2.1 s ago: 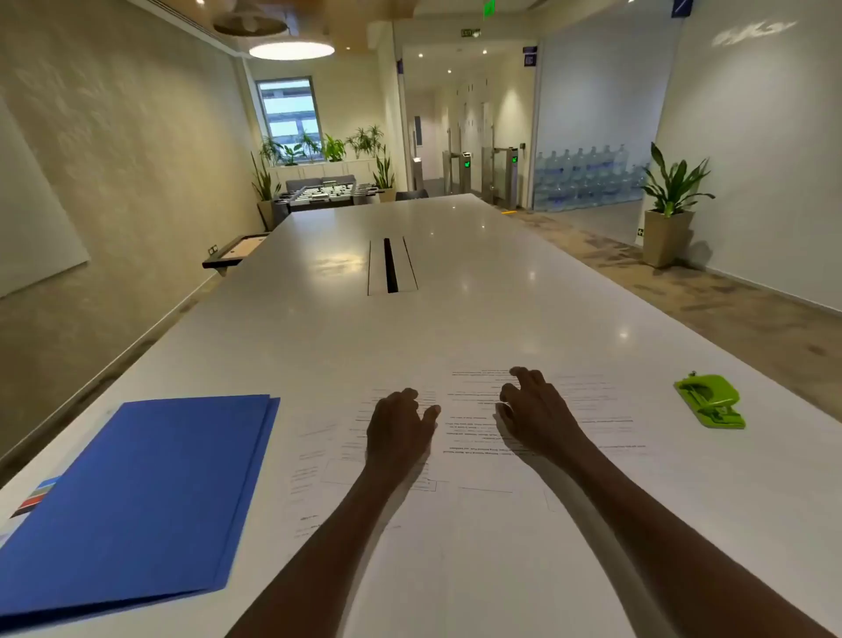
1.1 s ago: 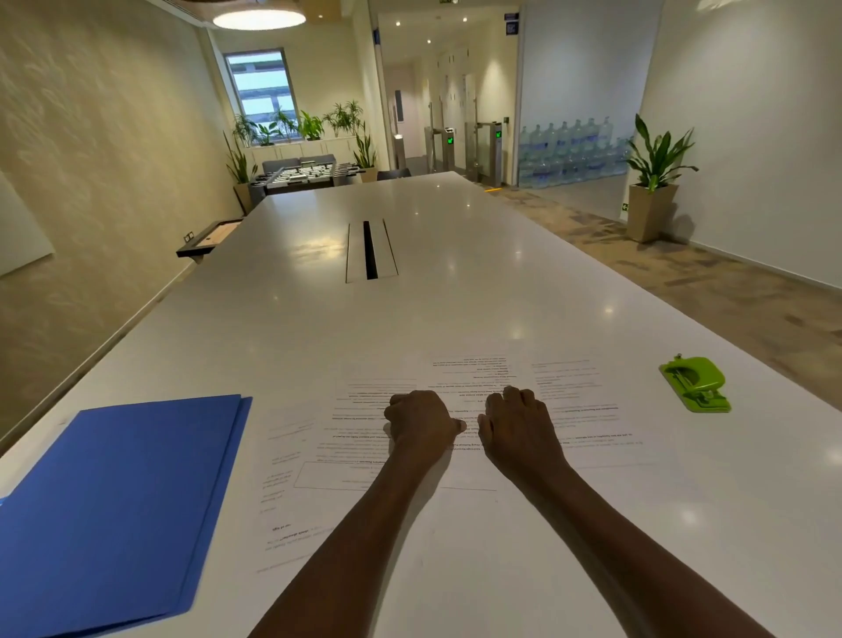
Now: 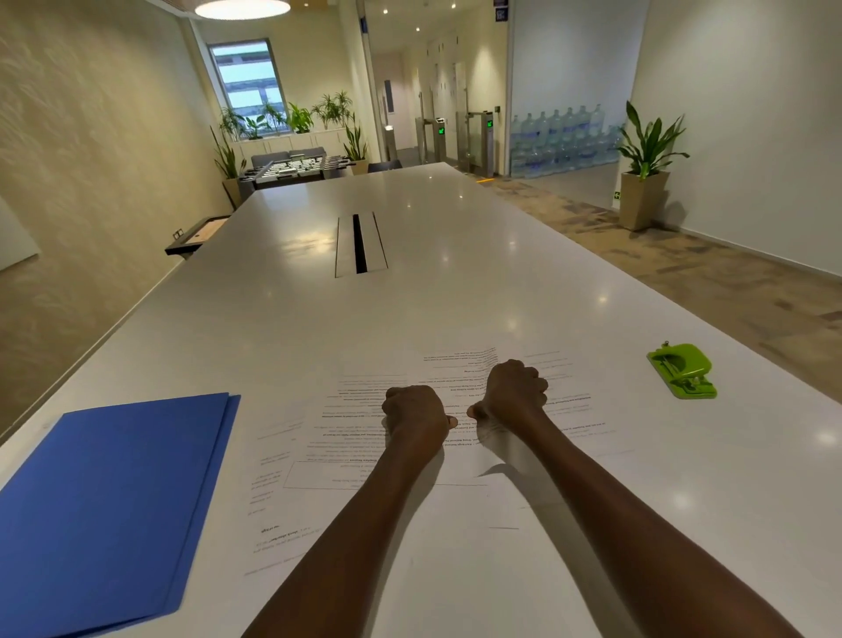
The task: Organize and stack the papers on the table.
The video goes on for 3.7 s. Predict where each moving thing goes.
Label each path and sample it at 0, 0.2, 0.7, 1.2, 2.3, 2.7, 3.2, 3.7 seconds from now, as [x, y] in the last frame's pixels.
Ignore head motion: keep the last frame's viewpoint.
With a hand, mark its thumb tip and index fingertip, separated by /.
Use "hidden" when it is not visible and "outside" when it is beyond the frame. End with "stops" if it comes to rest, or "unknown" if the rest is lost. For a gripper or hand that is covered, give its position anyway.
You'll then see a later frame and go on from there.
printed white papers: [463, 401] [466, 402] [435, 359] [437, 339] [384, 331] [357, 329] [380, 334] [370, 333]
printed white papers: [566, 408] [566, 408] [566, 408] [566, 408] [507, 426] [510, 419] [524, 421] [532, 413]
left hand: [455, 413]/[414, 403] [455, 419]/[413, 407] [452, 419]/[409, 401] [430, 374]/[391, 381] [355, 357]/[341, 348] [335, 358]/[317, 349] [355, 358]/[339, 354] [348, 359]/[330, 351]
right hand: [467, 416]/[516, 379] [467, 419]/[495, 394] [445, 407]/[462, 379] [472, 357]/[479, 352] [488, 419]/[559, 375] [509, 436]/[595, 383] [551, 430]/[616, 399] [563, 426]/[607, 396]

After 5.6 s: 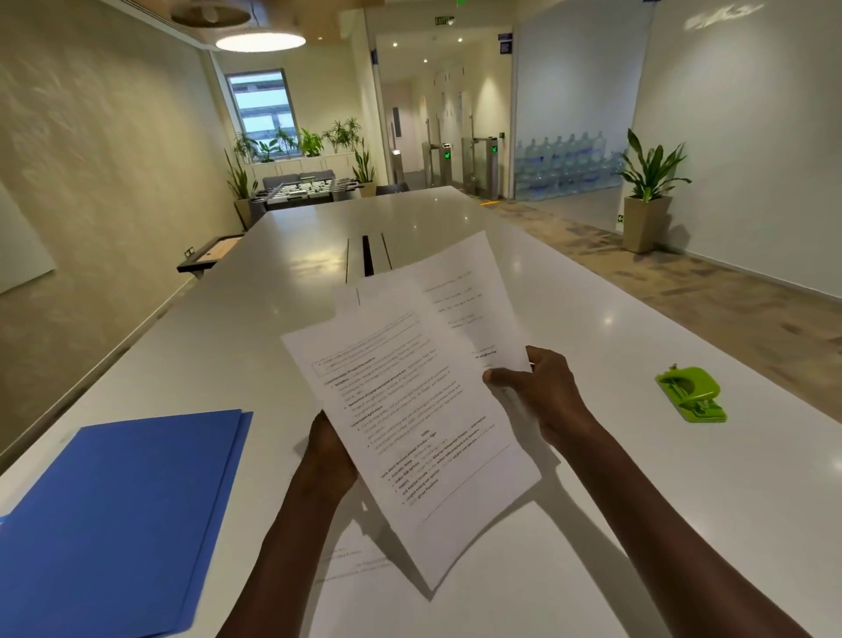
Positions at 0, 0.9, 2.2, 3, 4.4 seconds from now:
printed white papers: [414, 368] [425, 283] [409, 350] [295, 295] [313, 303]
printed white papers: [358, 553] [358, 553] [358, 553] [353, 491] [492, 455]
left hand: [356, 376]/[386, 373] [370, 319]/[336, 302] [393, 384]/[373, 372] [286, 341]/[265, 334] [305, 351]/[281, 340]
right hand: [487, 375]/[494, 357] [502, 326]/[510, 302] [460, 395]/[467, 361] [318, 521]/[313, 476] [505, 431]/[567, 402]

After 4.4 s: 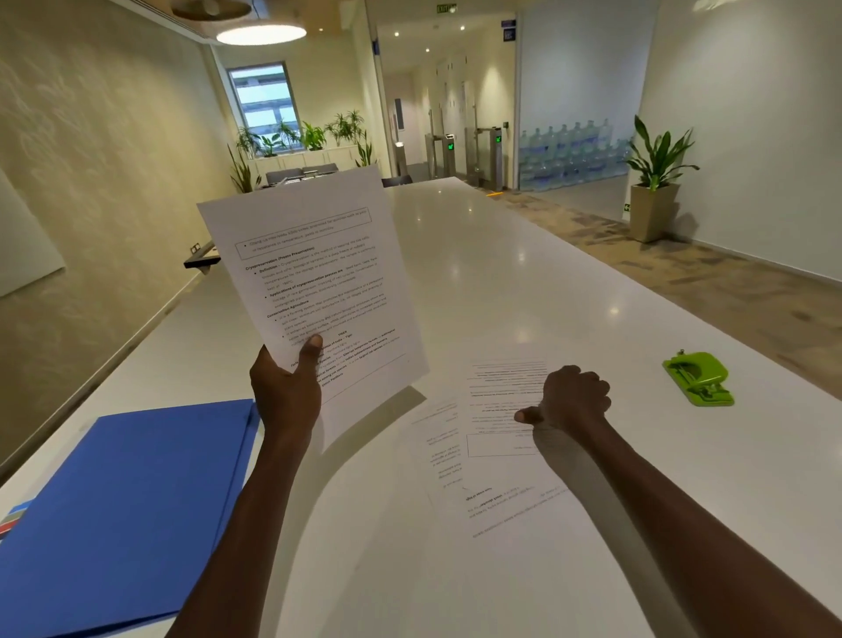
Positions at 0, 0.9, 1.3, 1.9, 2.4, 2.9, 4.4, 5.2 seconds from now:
printed white papers: [322, 292] [323, 300] [322, 299] [328, 301] [330, 310] [333, 310] [432, 331] [433, 292]
printed white papers: [500, 441] [511, 424] [499, 422] [475, 471] [476, 475] [476, 472] hidden hidden
left hand: [316, 338]/[291, 329] [317, 344]/[293, 336] [318, 344]/[294, 335] [322, 345]/[297, 335] [321, 351]/[297, 346] [323, 350]/[300, 347] [390, 362]/[396, 361] [392, 319]/[370, 305]
right hand: [512, 417]/[575, 388] [544, 388]/[571, 352] [527, 391]/[541, 380] [493, 452]/[551, 418] [500, 455]/[544, 435] [499, 454]/[533, 433] [500, 320]/[503, 313] [501, 312]/[509, 293]

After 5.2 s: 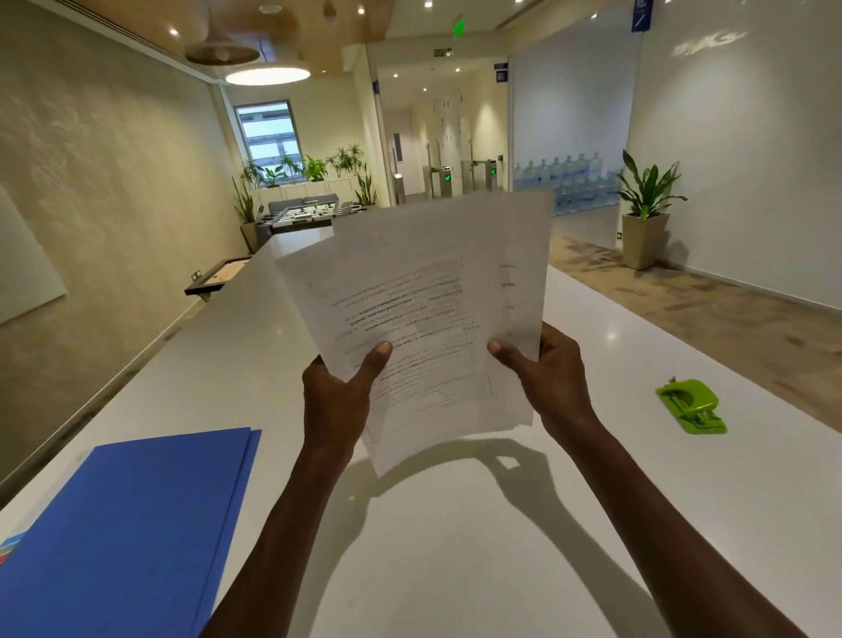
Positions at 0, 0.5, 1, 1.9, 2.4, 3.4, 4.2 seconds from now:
printed white papers: [428, 322] [431, 376] [429, 379] [437, 368] [452, 372] [442, 393] [451, 403]
left hand: [388, 348]/[367, 335] [405, 374]/[388, 359] [413, 385]/[391, 369] [405, 404]/[393, 382] [384, 377]/[354, 332] [390, 428]/[370, 416] [388, 400]/[378, 384]
right hand: [494, 341]/[501, 322] [474, 374]/[484, 345] [467, 385]/[476, 355] [476, 352]/[534, 276] [510, 341]/[508, 319] [506, 425]/[514, 402] [501, 370]/[542, 295]

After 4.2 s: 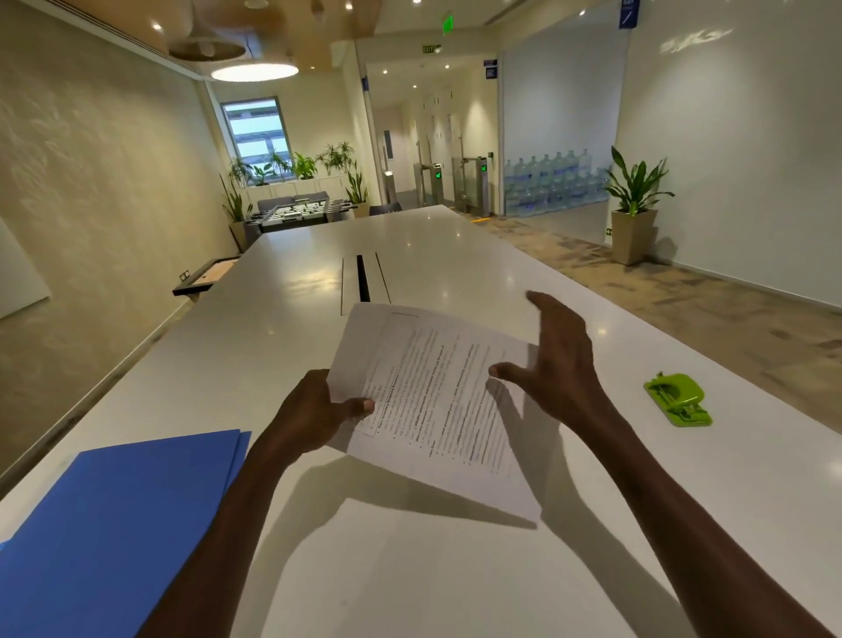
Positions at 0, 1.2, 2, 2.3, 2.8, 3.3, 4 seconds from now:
printed white papers: [441, 401] [443, 373] [435, 371] [432, 373] [438, 376] [438, 401] [447, 346]
left hand: [377, 400]/[367, 383] [428, 402]/[410, 384] [416, 407]/[402, 391] [412, 407]/[398, 393] [409, 403]/[394, 387] [427, 363]/[422, 348] [419, 353]/[398, 336]
right hand: [490, 368]/[530, 292] [484, 403]/[491, 383] [475, 428]/[480, 405] [475, 432]/[480, 403] [483, 418]/[524, 365] [448, 350]/[436, 333] [499, 349]/[499, 333]

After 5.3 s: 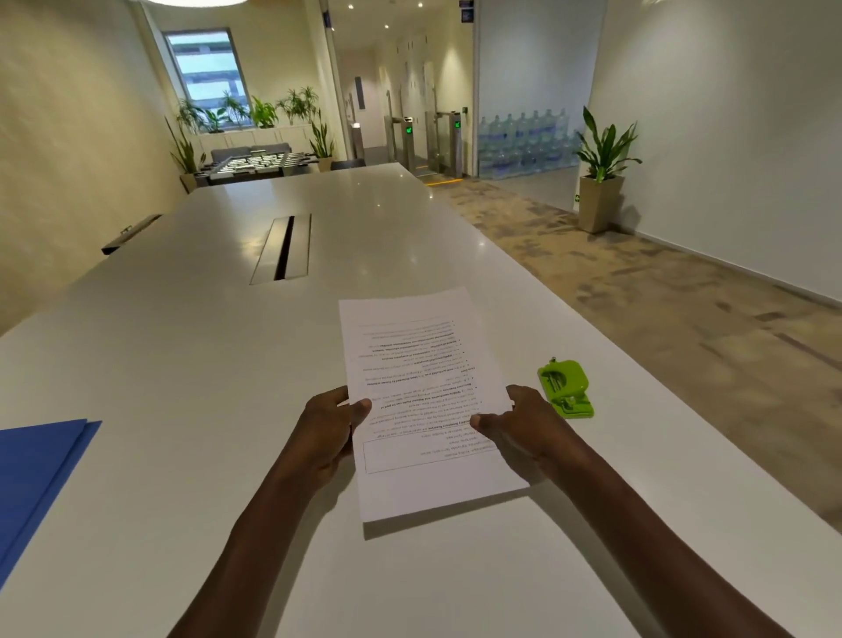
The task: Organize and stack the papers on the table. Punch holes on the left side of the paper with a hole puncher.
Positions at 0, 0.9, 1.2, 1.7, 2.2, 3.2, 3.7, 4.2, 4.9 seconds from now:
printed white papers: [425, 397] [475, 410] [477, 420] [482, 422] [495, 422] [501, 419] [498, 418] [502, 422] [444, 406]
left hand: [366, 404]/[376, 389] [421, 411]/[430, 398] [426, 421]/[437, 408] [432, 425]/[443, 411] [443, 424]/[454, 411] [449, 420]/[459, 404] [448, 423]/[458, 407] [446, 421]/[455, 407] [389, 412]/[397, 396]
right hand: [467, 415]/[493, 395] [559, 374]/[561, 362] [557, 374]/[559, 362] [555, 375]/[560, 362] [555, 373]/[559, 360] [559, 379]/[585, 376] [558, 387]/[596, 386] [556, 377]/[569, 381] [547, 357]/[580, 369]

